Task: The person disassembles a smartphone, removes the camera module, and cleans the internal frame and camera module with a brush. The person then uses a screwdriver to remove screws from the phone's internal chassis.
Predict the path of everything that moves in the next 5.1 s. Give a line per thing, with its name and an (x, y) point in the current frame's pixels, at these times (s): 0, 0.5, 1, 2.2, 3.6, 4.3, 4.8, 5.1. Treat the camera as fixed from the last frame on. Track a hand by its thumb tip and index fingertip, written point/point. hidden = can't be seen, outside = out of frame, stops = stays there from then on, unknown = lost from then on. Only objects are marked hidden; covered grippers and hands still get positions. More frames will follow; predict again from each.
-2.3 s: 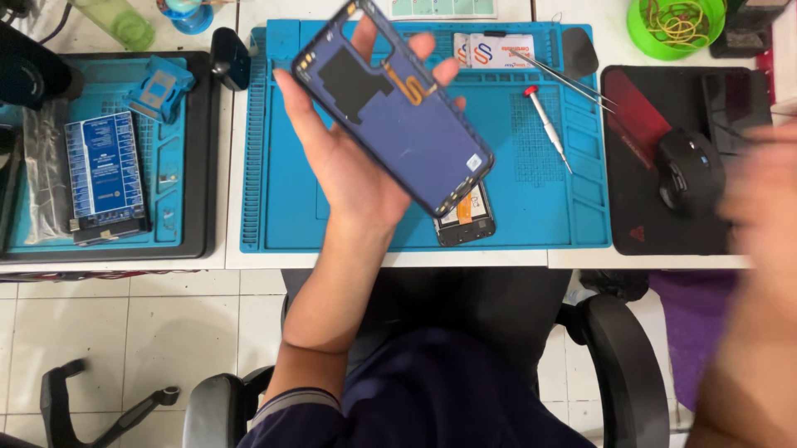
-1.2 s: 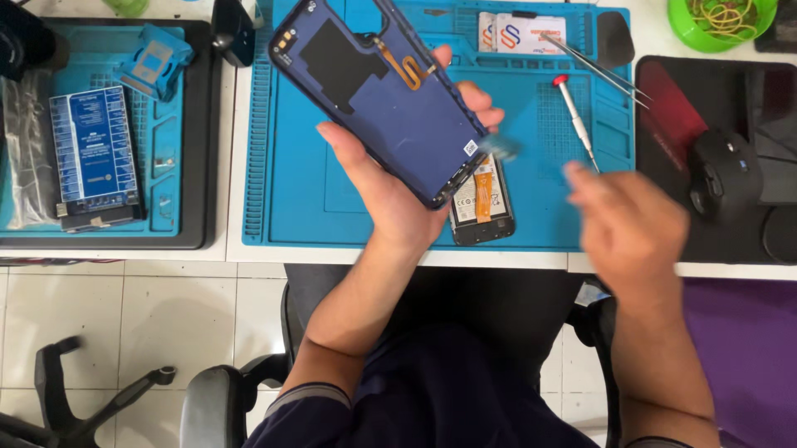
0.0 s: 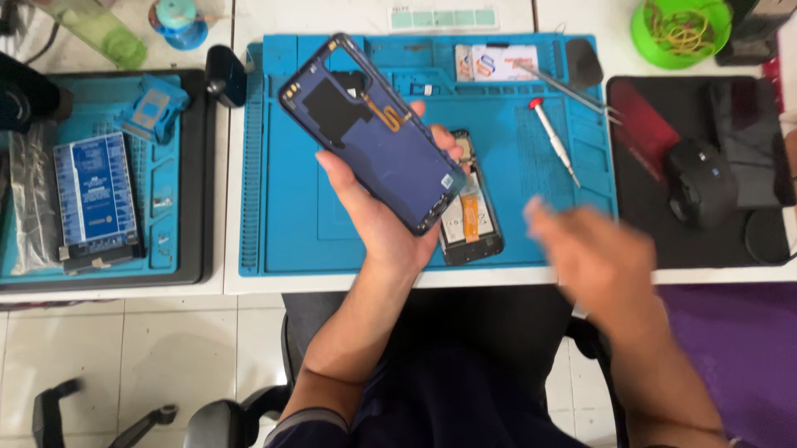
blue phone back cover: (372, 133) (371, 135) (353, 136) (369, 134) (403, 143) (406, 151) (430, 157) (410, 152)
teal toothbrush: (528, 207) (543, 201) (580, 182) (489, 255) (551, 214) (533, 206) (525, 198) (511, 194)
left hand: (312, 156)/(418, 116) (313, 161)/(414, 114) (297, 169)/(397, 111) (307, 166)/(419, 121) (349, 151)/(445, 133) (432, 153)/(445, 130) (454, 160)/(468, 139) (434, 149)/(447, 129)
right hand: (543, 231)/(524, 209) (545, 223)/(535, 199) (574, 208)/(567, 184) (516, 260)/(495, 242) (566, 232)/(556, 209) (553, 229)/(539, 202) (542, 224)/(530, 190) (530, 225)/(515, 188)

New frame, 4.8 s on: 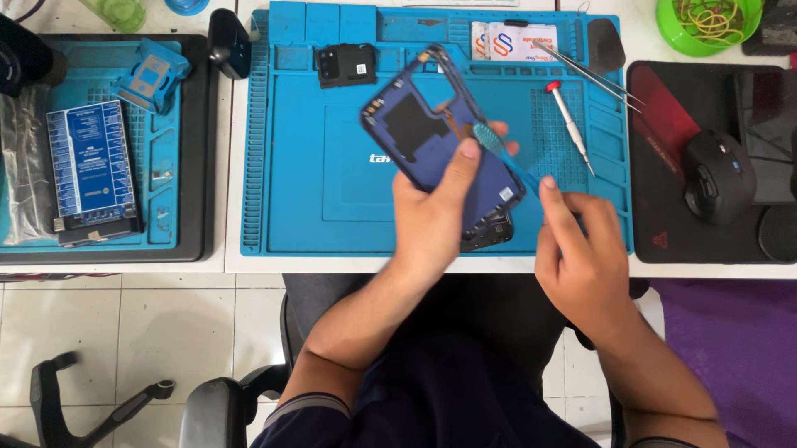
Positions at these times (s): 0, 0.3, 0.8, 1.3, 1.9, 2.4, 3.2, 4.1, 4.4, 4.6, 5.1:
blue phone back cover: (442, 139) (421, 134) (426, 133) (447, 137) (377, 132) (372, 138) (495, 160) (422, 69) (420, 69) (418, 72) (427, 70)
teal toothbrush: (538, 187) (524, 182) (541, 189) (544, 186) (501, 264) (501, 262) (593, 74) (512, 93) (489, 132) (542, 50) (505, 112)
left hand: (469, 144)/(483, 121) (448, 131)/(461, 110) (450, 133)/(461, 110) (480, 176)/(477, 103) (296, 173)/(375, 95) (294, 188)/(357, 90) (381, 126)/(499, 123) (401, 38)/(452, 5) (397, 34)/(452, 15) (398, 30)/(456, 27) (398, 48)/(458, 24)
right hand: (553, 214)/(545, 179) (541, 214)/(530, 175) (553, 215)/(549, 185) (559, 212)/(552, 180) (527, 284)/(506, 258) (526, 280)/(508, 251) (569, 105)/(560, 76) (555, 94)/(534, 78) (539, 106)/(509, 99) (569, 73)/(544, 58) (553, 116)/(514, 108)

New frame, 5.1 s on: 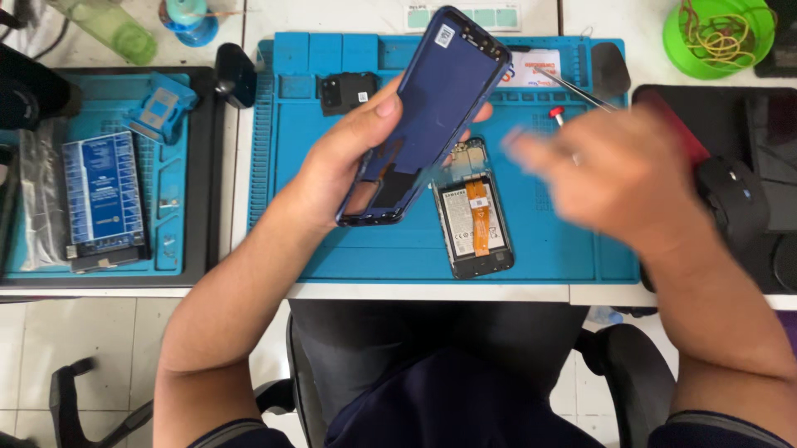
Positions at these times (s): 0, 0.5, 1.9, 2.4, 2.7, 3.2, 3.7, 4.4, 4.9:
blue phone back cover: (423, 117) (406, 108) (296, 68) (289, 69) (296, 82) (434, 119) (450, 140) (448, 161) (432, 129)
teal toothbrush: (508, 149) (524, 118) (495, 134) (486, 135) (532, 125) (524, 169) (577, 151) (553, 207) (559, 208)
left hand: (390, 102)/(457, 67) (364, 76)/(430, 59) (228, 88)/(312, 34) (220, 88)/(303, 24) (211, 76)/(309, 23) (389, 82)/(470, 77) (416, 102)/(487, 112) (413, 120)/(487, 125) (374, 110)/(444, 86)
right hand: (558, 153)/(517, 146) (559, 126)/(533, 121) (503, 164)/(478, 156) (491, 161)/(477, 153) (533, 147)/(525, 146) (548, 176)/(553, 179) (569, 182)/(569, 182) (584, 189)/(579, 190) (585, 213)/(576, 200)

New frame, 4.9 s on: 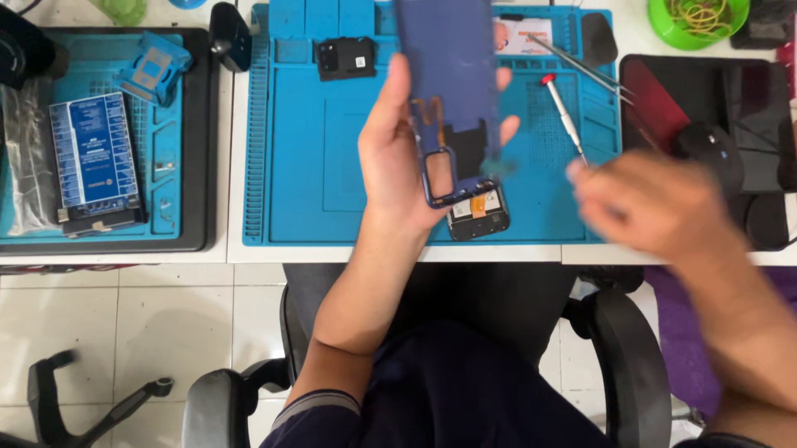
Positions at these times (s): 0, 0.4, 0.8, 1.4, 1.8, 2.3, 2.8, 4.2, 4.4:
blue phone back cover: (450, 87) (408, 101) (436, 103) (419, 116) (403, 127) (428, 138) (407, 127) (526, 215) (520, 207)
teal toothbrush: (568, 177) (568, 198) (524, 243) (520, 236) (525, 244) (510, 240) (559, 247) (618, 123) (589, 125)
left hand: (390, 64)/(463, 41) (354, 124)/(407, 55) (377, 119)/(436, 55) (373, 134)/(433, 72) (340, 150)/(411, 79) (362, 185)/(423, 89) (334, 162)/(411, 86) (535, 196)/(554, 186) (492, 211)/(497, 195)
right hand: (593, 182)/(586, 168) (561, 216)/(565, 217) (548, 226)/(554, 229) (535, 245)/(531, 224) (536, 252)/(536, 232) (522, 253)/(521, 229) (566, 249)/(565, 227) (592, 155)/(584, 137) (568, 154)/(563, 141)

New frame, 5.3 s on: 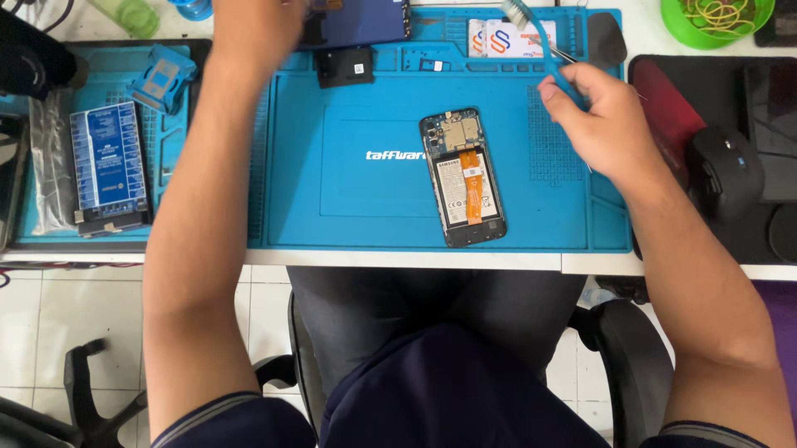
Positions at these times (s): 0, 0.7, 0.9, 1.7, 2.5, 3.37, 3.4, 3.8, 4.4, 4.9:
teal toothbrush: (555, 72) (563, 68) (553, 78) (464, 133) (504, 222) (516, 186) (498, 175) (418, 140) (571, 105) (533, 224)
black camera cover plate: (344, 66) (367, 73) (427, 79) (425, 68) (450, 165) (360, 208) (362, 219) (414, 264) (422, 206) (458, 190)
open phone chassis with battery: (462, 177) (462, 177) (462, 177) (462, 177) (462, 177) (462, 177) (461, 192) (388, 164) (339, 120) (339, 120)
left hand: (334, 22)/(298, 5) (381, 88)/(343, 40) (393, 58)/(441, 62) (397, 47)/(439, 4) (427, 126)/(473, 91) (334, 166)/(373, 133) (333, 176)/(375, 145) (399, 208)/(454, 190) (403, 163)/(442, 131) (436, 156)/(476, 124)
right hand: (546, 93)/(545, 88) (560, 89)/(557, 80) (544, 102)/(534, 90) (507, 133)/(488, 112) (536, 226)/(528, 207) (482, 220)/(526, 196) (466, 220)/(514, 190) (413, 179)/(412, 139) (542, 150)/(554, 110) (542, 248)/(534, 239)

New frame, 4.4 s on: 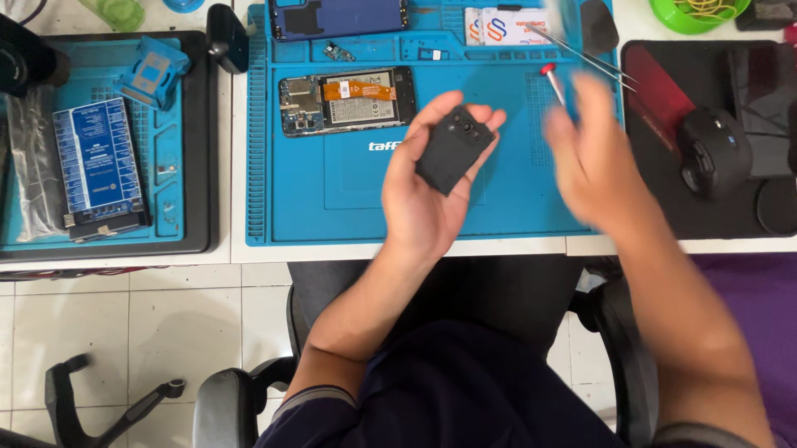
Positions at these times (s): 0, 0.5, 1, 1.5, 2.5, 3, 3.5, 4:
teal toothbrush: (573, 75) (537, 193) (555, 186) (514, 205) (518, 201) (549, 180) (557, 182) (557, 188)
black camera cover plate: (453, 149) (473, 148) (474, 152) (486, 158) (485, 156) (490, 157) (476, 154) (462, 150)
left hand: (418, 130)/(455, 99) (446, 128)/(483, 98) (446, 130)/(488, 103) (447, 124)/(508, 105) (448, 122)/(507, 104) (453, 121)/(514, 104) (437, 118)/(500, 102) (419, 116)/(483, 102)
right hand: (546, 119)/(557, 81) (546, 216)/(540, 207) (555, 208)/(549, 195) (544, 215)/(531, 188) (535, 218)/(528, 195) (551, 210)/(541, 184) (556, 215)/(547, 189) (557, 222)/(547, 199)

